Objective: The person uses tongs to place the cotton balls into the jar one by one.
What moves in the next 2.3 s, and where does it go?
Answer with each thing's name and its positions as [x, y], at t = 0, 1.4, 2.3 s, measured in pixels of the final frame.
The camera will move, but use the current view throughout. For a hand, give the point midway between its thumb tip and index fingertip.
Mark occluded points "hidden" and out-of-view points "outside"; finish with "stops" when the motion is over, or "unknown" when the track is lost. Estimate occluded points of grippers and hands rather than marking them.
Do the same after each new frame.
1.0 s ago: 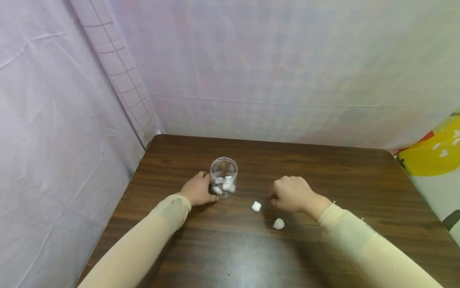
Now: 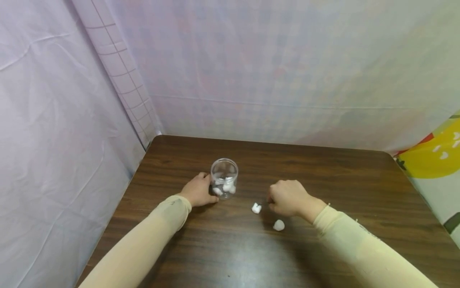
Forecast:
white cotton ball: [257, 208] [257, 206] [235, 164]
metal tongs: [267, 201] [269, 200] [250, 162]
right hand: [282, 203] [281, 201] [259, 162]

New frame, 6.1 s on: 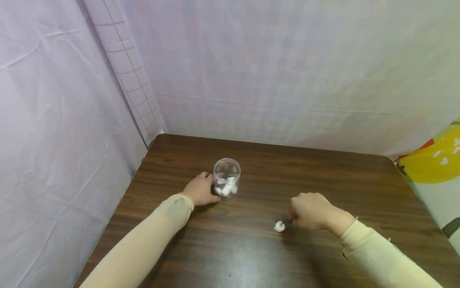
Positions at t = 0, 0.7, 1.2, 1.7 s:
white cotton ball: [280, 226] [279, 218] [264, 182] [242, 164]
metal tongs: [290, 220] [291, 213] [277, 179] [256, 163]
right hand: [304, 218] [301, 212] [285, 180] [265, 164]

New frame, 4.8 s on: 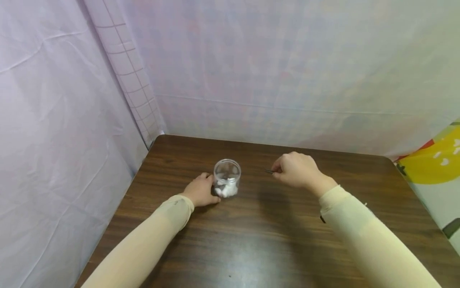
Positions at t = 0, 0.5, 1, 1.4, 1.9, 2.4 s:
metal tongs: hidden [277, 191] [278, 193] [280, 201] stops

